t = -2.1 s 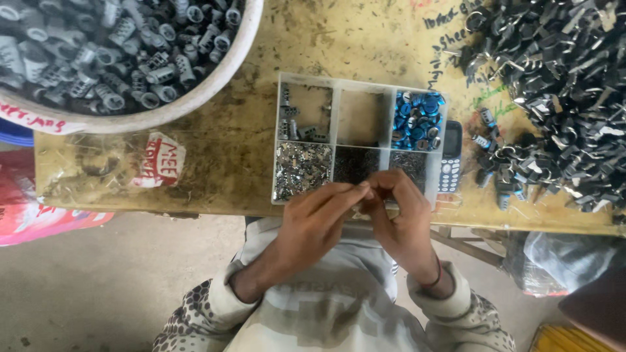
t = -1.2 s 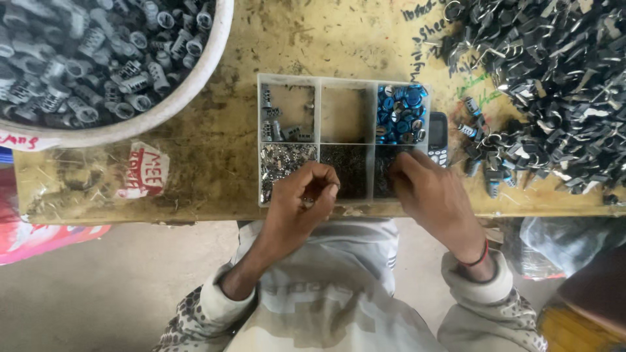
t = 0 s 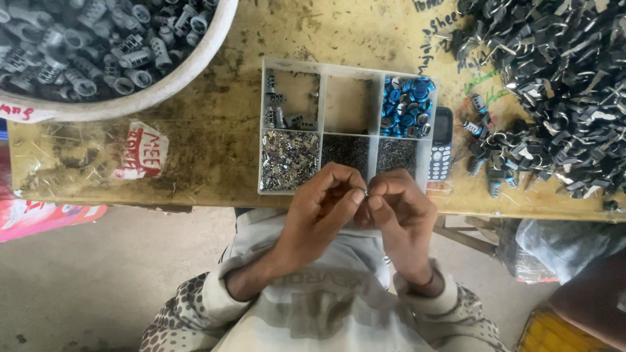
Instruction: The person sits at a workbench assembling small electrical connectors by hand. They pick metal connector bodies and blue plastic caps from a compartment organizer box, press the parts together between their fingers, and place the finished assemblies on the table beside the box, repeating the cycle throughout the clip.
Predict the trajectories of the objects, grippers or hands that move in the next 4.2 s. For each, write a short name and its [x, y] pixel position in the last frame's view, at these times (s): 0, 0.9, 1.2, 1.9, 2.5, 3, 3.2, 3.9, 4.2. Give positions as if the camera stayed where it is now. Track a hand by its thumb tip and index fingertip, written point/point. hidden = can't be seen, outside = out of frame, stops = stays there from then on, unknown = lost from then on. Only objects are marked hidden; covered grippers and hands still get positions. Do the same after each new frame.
grey slotted metal cylinder: [302, 123] [302, 123] [307, 122] [354, 197] [351, 199] [358, 198] [359, 200] [346, 213] [353, 224]
shiny blue cap: hidden hidden hidden hidden hidden hidden hidden [346, 214] [354, 225]
left hand: [357, 194]/[359, 191] [341, 203]/[346, 203] [331, 195]/[337, 195] [342, 199]/[338, 200] [350, 209]/[351, 192] [352, 206]/[359, 197] [350, 209]/[359, 200] [341, 212]/[342, 196] [346, 230]/[353, 212]
right hand: [374, 201]/[374, 196] [335, 128]/[333, 115] [321, 134]/[311, 111] [364, 195]/[350, 177] [349, 213]/[355, 186] [404, 87]/[406, 79] [415, 97]/[412, 103] [356, 222]/[364, 201] [402, 209]/[397, 189]

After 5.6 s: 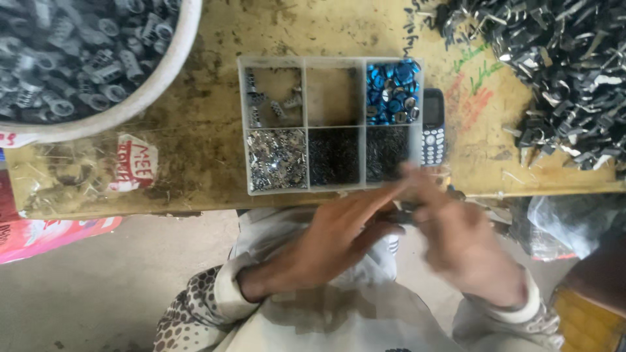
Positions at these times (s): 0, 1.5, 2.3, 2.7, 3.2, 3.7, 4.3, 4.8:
bunch of keys with blue-capped cylinders: [416, 210] [470, 138] stops
left hand: [394, 227]/[398, 188] [332, 182]/[334, 167] [334, 183]/[334, 166] [317, 182]/[317, 173] [290, 167]/[293, 161] [337, 192]/[339, 183] [324, 183]/[327, 178] [343, 208]/[349, 202]
right hand: [436, 233]/[425, 182] [355, 166]/[334, 169] [348, 176]/[351, 172] [330, 179]/[340, 171] [319, 146]/[309, 136] [349, 188]/[342, 171] [403, 157]/[404, 153] [362, 222]/[367, 210]

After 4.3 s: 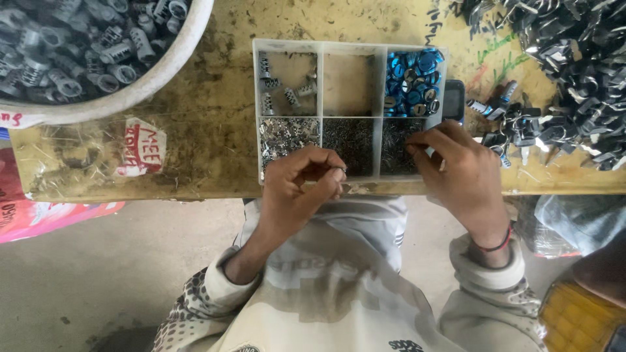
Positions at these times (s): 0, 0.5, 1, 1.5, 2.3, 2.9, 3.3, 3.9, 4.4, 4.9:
grey slotted metal cylinder: [291, 97] [291, 97] [291, 97] [291, 97] [366, 174] [359, 184] [358, 190] [353, 188] [369, 194] [366, 192]
left hand: [335, 174]/[339, 169] [355, 200]/[360, 194] [357, 196]/[362, 188] [344, 195]/[348, 189] [345, 194]/[349, 191] [348, 186]/[343, 188] [347, 192]/[342, 192] [351, 195]/[350, 186] [366, 213]/[365, 196] [358, 210]/[364, 191]
right hand: [417, 149]/[418, 145] [372, 215]/[378, 203] [372, 197]/[379, 185] [354, 192]/[350, 176] [369, 186]/[359, 157] [384, 179]/[362, 172] [376, 187]/[363, 181] [425, 97]/[422, 89] [381, 203]/[379, 187] [398, 167]/[400, 147]

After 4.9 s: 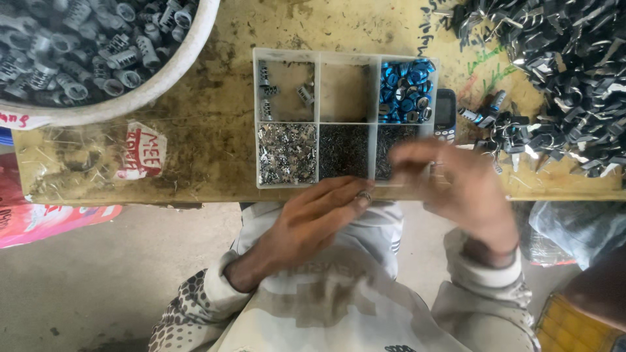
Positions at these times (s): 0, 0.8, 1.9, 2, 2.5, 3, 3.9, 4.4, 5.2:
bunch of keys with blue-capped cylinders: [488, 129] [488, 129] [488, 129] [488, 129] [493, 134] [510, 192] [551, 190] [493, 135] [493, 135]
grey slotted metal cylinder: [363, 198] [369, 199] [361, 201] [355, 210] [357, 210] [387, 219] hidden hidden hidden
shiny blue cap: hidden [375, 195] [358, 208] [357, 209] [360, 210] [389, 219] hidden hidden hidden
left hand: [356, 215]/[361, 197] [356, 217]/[360, 204] [344, 222]/[355, 203] [353, 219]/[360, 198] [356, 217]/[355, 198] [385, 226]/[400, 206] [301, 160]/[305, 144] [276, 177]/[290, 149] [301, 173]/[291, 171]
right hand: [394, 174]/[395, 154] [385, 207]/[379, 186] [367, 209]/[373, 190] [359, 215]/[370, 195] [483, 154]/[489, 143] [479, 236]/[463, 229] [545, 190]/[573, 165] [357, 173]/[358, 158] [361, 168]/[358, 162]

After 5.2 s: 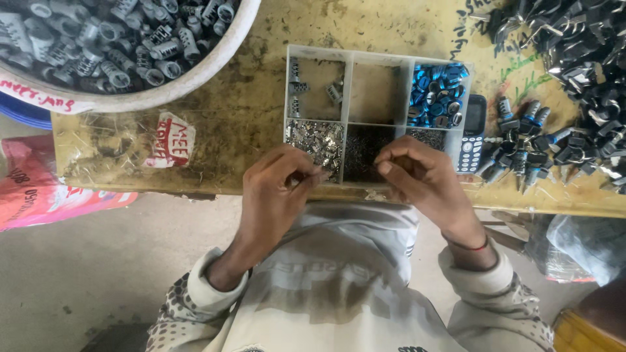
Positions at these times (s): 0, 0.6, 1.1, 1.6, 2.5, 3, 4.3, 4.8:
grey slotted metal cylinder: [335, 93] [335, 93] [335, 93] [335, 93] [335, 93] [335, 93] [335, 93] [357, 140]
left hand: [323, 171]/[314, 169] [320, 169]/[320, 157] [371, 187]/[378, 174] [369, 196]/[375, 175] [359, 180]/[364, 176] [350, 194]/[355, 188] [361, 198]/[362, 193] [355, 191]/[358, 185]
right hand: [382, 170]/[379, 164] [382, 168]/[381, 162] [392, 189]/[385, 184] [386, 196]/[385, 184] [427, 168]/[423, 141] [378, 216]/[387, 198] [372, 112]/[373, 103] [378, 132]/[378, 115]

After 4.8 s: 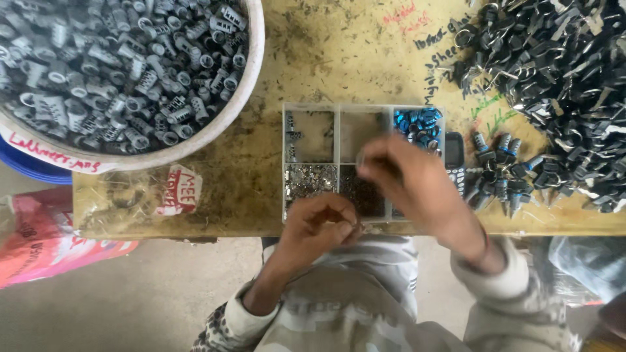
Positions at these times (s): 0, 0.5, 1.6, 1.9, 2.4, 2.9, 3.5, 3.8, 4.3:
grey slotted metal cylinder: [348, 178] [371, 219] [371, 216] [362, 213] [352, 205] [363, 210] [365, 231] [373, 237] [369, 238]
shiny blue cap: hidden hidden hidden hidden hidden [384, 203] [368, 231] [377, 238] [375, 238]
left hand: [350, 225]/[352, 220] [356, 225]/[354, 223] [361, 223]/[369, 216] [356, 214]/[362, 212] [349, 208]/[349, 198] [355, 222]/[364, 213] [364, 240]/[370, 217] [377, 243]/[377, 225] [371, 239]/[374, 224]
right hand: [365, 170]/[363, 156] [388, 222]/[369, 205] [424, 131]/[427, 127] [426, 155]/[424, 147] [381, 217]/[362, 212] [393, 214]/[380, 198] [373, 237]/[381, 225] [453, 195]/[450, 188] [518, 169]/[517, 164]

